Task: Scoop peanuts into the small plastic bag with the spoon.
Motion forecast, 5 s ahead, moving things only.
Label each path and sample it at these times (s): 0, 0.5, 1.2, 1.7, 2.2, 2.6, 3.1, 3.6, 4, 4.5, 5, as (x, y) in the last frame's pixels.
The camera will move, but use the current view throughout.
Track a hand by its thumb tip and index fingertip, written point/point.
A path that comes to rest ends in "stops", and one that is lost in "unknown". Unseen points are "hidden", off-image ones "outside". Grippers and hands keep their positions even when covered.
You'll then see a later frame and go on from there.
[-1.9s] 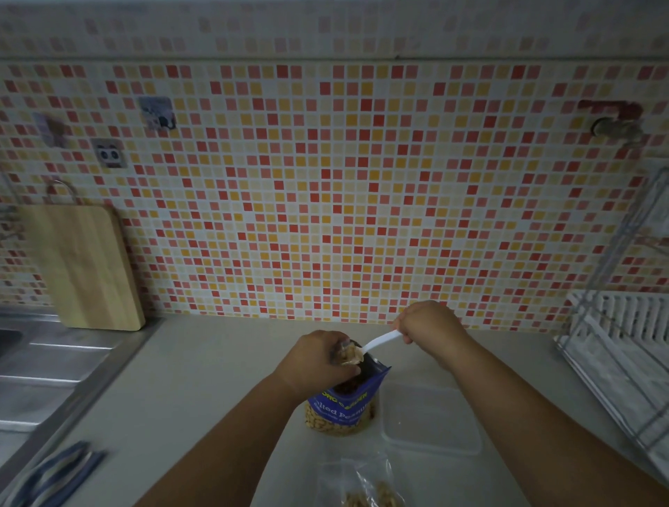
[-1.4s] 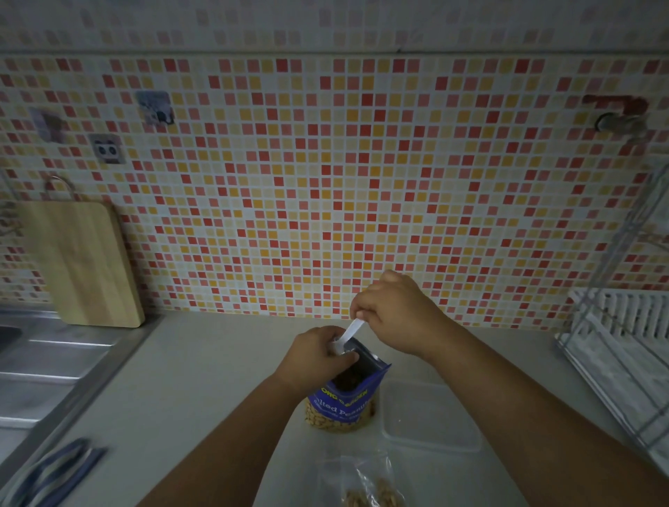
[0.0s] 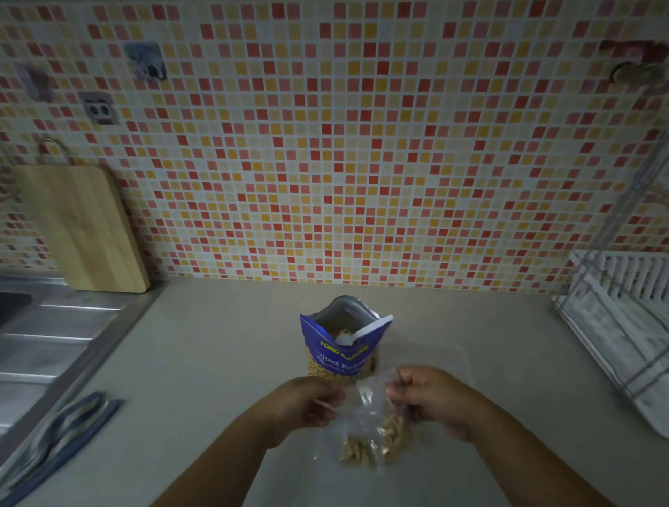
white plastic spoon: (365, 330) (365, 330) (365, 330) (365, 330) (365, 330) (363, 331) (361, 332) (362, 334) (359, 331) (356, 328) (384, 305)
small clear plastic bag: (387, 418) (379, 435) (366, 439) (372, 406) stops
small clear plastic bag: hidden (332, 435) (311, 424) (334, 383) (354, 350) (350, 340) (334, 323) (319, 319) (319, 315) (306, 306) (318, 313)
left hand: (340, 390)/(346, 397) (328, 424)/(323, 416) (299, 391)/(299, 391) (342, 389)/(321, 385) (352, 357)/(337, 357) (369, 365)/(362, 309) (351, 333)/(354, 309) (333, 321)/(323, 300) (332, 318)/(326, 302) (324, 303)/(317, 291) (335, 318)/(327, 287)
right hand: (386, 392)/(388, 397) (381, 413)/(395, 430) (367, 404)/(379, 397) (338, 370)/(341, 355) (364, 347)/(363, 334) (367, 329)/(349, 326) (370, 316)/(366, 314) (371, 311)/(368, 293) (355, 336)/(361, 309) (385, 330)/(385, 325) (425, 307)/(419, 303)

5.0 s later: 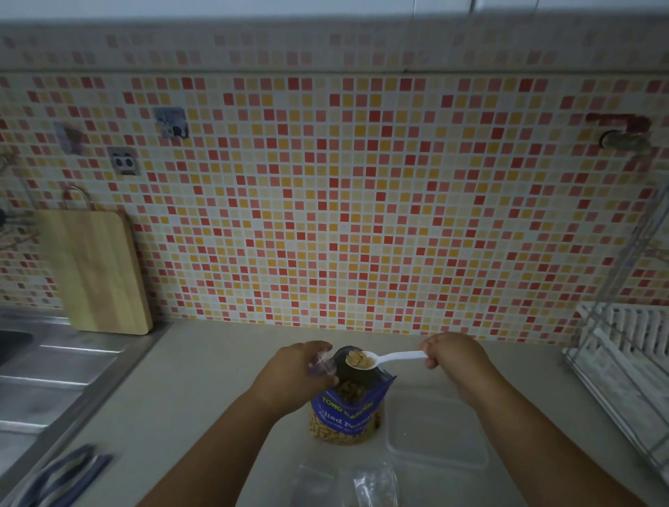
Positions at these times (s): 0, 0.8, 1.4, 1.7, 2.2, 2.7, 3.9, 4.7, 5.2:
white plastic spoon: (389, 358) (360, 333) (356, 371) (354, 386) (384, 370) (388, 354) hidden (368, 386) (368, 386)
small clear plastic bag: (322, 367) (340, 350) (323, 357) (321, 358) (320, 360) (341, 365) (342, 398) outside outside
small clear plastic bag: (314, 487) (314, 487) (314, 487) (314, 487) (314, 487) (314, 487) (314, 487) (306, 499) (279, 447)
left hand: (339, 373)/(332, 339) (357, 351)/(348, 334) (338, 354)/(332, 338) (338, 354)/(334, 337) (337, 362)/(329, 336) (355, 380)/(356, 358) (365, 380)/(362, 365) (305, 485)/(308, 453) (284, 461)/(288, 451)
right hand: (431, 362)/(425, 356) (382, 310)/(372, 317) (346, 377)/(343, 370) (374, 368)/(362, 372) (424, 373)/(420, 377) (428, 351)/(424, 341) (343, 407)/(348, 390) (356, 489)/(354, 499) (341, 474)/(345, 465)

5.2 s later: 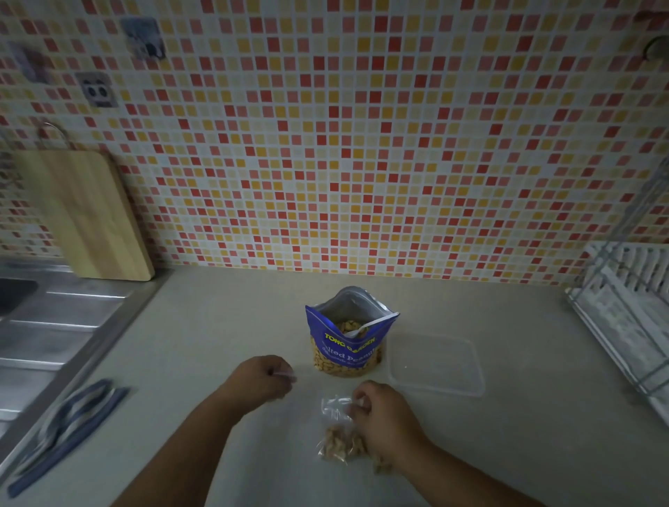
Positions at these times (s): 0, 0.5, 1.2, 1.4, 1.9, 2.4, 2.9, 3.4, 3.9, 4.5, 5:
white plastic spoon: (371, 324) hidden hidden hidden (365, 327) (362, 316) (351, 326) (368, 316) (392, 292) (381, 294) (371, 286)
small clear plastic bag: (337, 429) (338, 414) stops
small clear plastic bag: (284, 378) (346, 349) (354, 340) (350, 331) (329, 312) (328, 307) (326, 304) (315, 301) (330, 305) (343, 301) (348, 301)
left hand: (290, 390)/(293, 382) (354, 351)/(334, 353) (375, 352)/(378, 322) (364, 342)/(362, 316) (345, 319)/(338, 298) (341, 312)/(331, 297) (343, 306)/(331, 291) (331, 297)/(317, 283) (345, 320)/(336, 282) (359, 319)/(346, 289) (363, 314)/(348, 287)
right hand: (345, 401)/(349, 394) (359, 329)/(360, 333) (370, 325)/(347, 321) (371, 313)/(350, 312) (382, 321)/(385, 311) (378, 304)/(373, 290) (361, 316)/(362, 310) (402, 317)/(403, 324) (439, 292)/(428, 286) (422, 289)/(420, 285) (394, 264)/(389, 271)

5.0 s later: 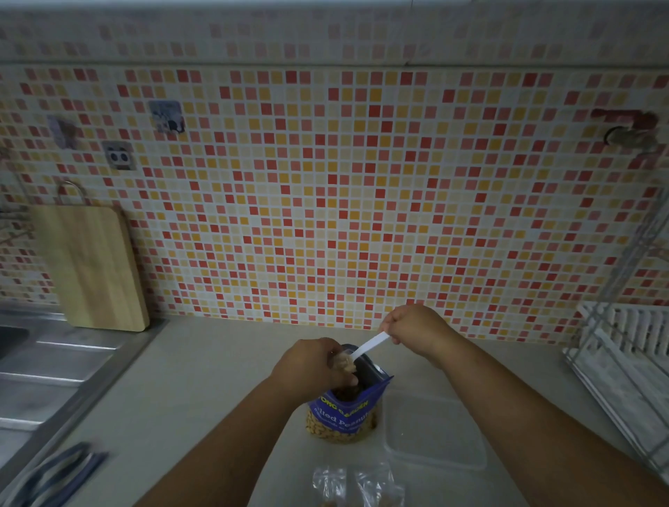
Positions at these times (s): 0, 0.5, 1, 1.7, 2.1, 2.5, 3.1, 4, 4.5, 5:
white plastic spoon: (366, 346) (351, 327) (378, 304) (358, 367) (339, 386) (354, 376) (392, 340) (370, 362) (372, 384) (372, 384)
small clear plastic bag: (342, 363) (334, 350) (332, 356) (308, 352) (310, 363) (303, 360) (331, 358) (315, 356) (327, 378) (360, 401)
left hand: (357, 377)/(343, 347) (353, 351)/(341, 337) (350, 353)/(341, 331) (319, 337)/(319, 322) (324, 355)/(322, 341) (318, 346)/(317, 337) (341, 363)/(330, 331) (322, 331)/(331, 329) (316, 340)/(346, 347) (351, 363)/(355, 379)
right hand: (388, 325)/(383, 331) (363, 299)/(352, 303) (408, 280)/(398, 286) (372, 356)/(366, 348) (347, 380)/(343, 368) (387, 367)/(379, 376) (439, 342)/(437, 349) (387, 335)/(381, 334) (360, 345)/(352, 348) (382, 359)/(375, 370)

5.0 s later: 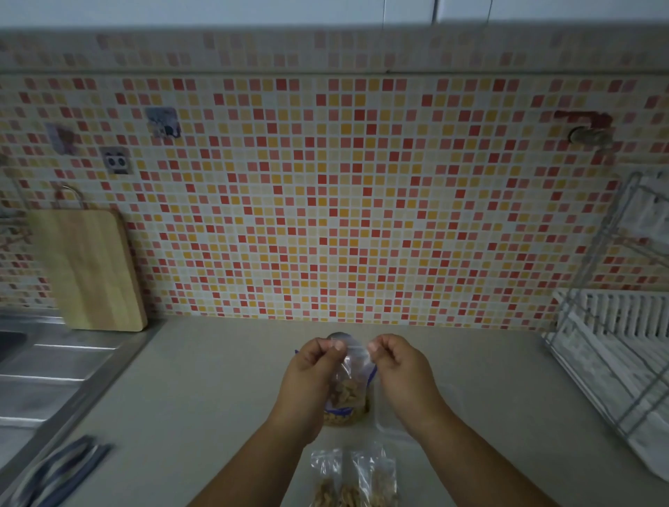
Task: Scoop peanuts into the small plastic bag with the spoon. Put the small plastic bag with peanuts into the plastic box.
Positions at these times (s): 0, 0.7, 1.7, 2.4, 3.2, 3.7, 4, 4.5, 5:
small clear plastic bag: (377, 482) (377, 482) (377, 482) (376, 493) (350, 450) (343, 445) (332, 447) (297, 475) (297, 484)
small clear plastic bag: (325, 479) (325, 479) (325, 479) (325, 479) (325, 479) (325, 479) (325, 479) (325, 479) (332, 462)
small clear plastic bag: (351, 376) (353, 392) (321, 451) (292, 475) hidden hidden (286, 493) stops
left hand: (342, 343)/(347, 357) (351, 357)/(360, 363) (311, 417)/(317, 424) (279, 444)/(281, 447) (347, 429)/(354, 430) (338, 418)/(346, 426) (317, 416)/(321, 426) (279, 441)/(288, 445) (299, 433)/(294, 416)
right hand: (371, 339)/(365, 349) (359, 361)/(357, 367) (383, 432)/(383, 442) (376, 468)/(379, 473) (352, 428)/(355, 431) (365, 415)/(364, 421) (367, 419)/(365, 428) (339, 445)/(342, 437) (344, 440)/(344, 442)

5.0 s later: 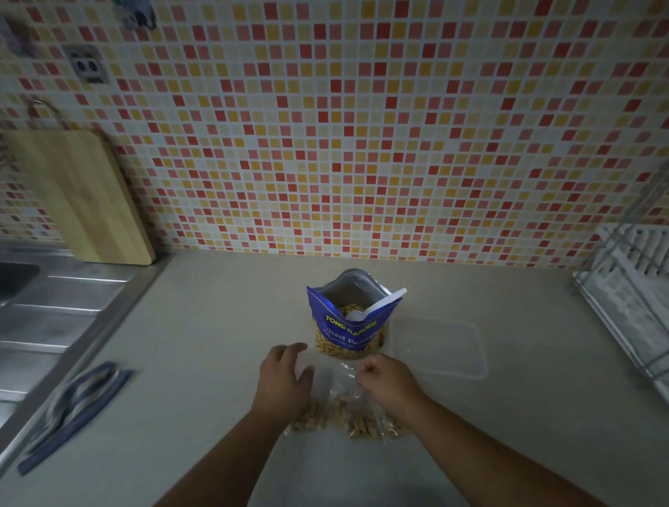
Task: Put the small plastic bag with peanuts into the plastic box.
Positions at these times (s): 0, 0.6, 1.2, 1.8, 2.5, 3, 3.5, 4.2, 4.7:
small clear plastic bag: (346, 395) (356, 378) (351, 376) (334, 407) (334, 414) (335, 419) hidden hidden hidden
small clear plastic bag: (392, 424) (392, 424) (392, 424) (391, 420) (389, 421) (368, 385) (367, 392) (352, 395) (366, 406)
left hand: (312, 366)/(307, 350) (356, 358)/(356, 359) (337, 358)/(340, 362) (314, 372)/(321, 375) (348, 378)/(347, 365) (353, 366)/(357, 375) (356, 363)/(359, 366) (333, 361)/(338, 369) (313, 378)/(325, 381)
right hand: (358, 374)/(358, 376) (360, 362)/(366, 368) (370, 358)/(372, 365) (393, 384)/(398, 386) (390, 405)/(386, 401) (372, 380)/(379, 361) (371, 364)/(374, 364) (380, 374)/(379, 382) (375, 395)/(378, 400)

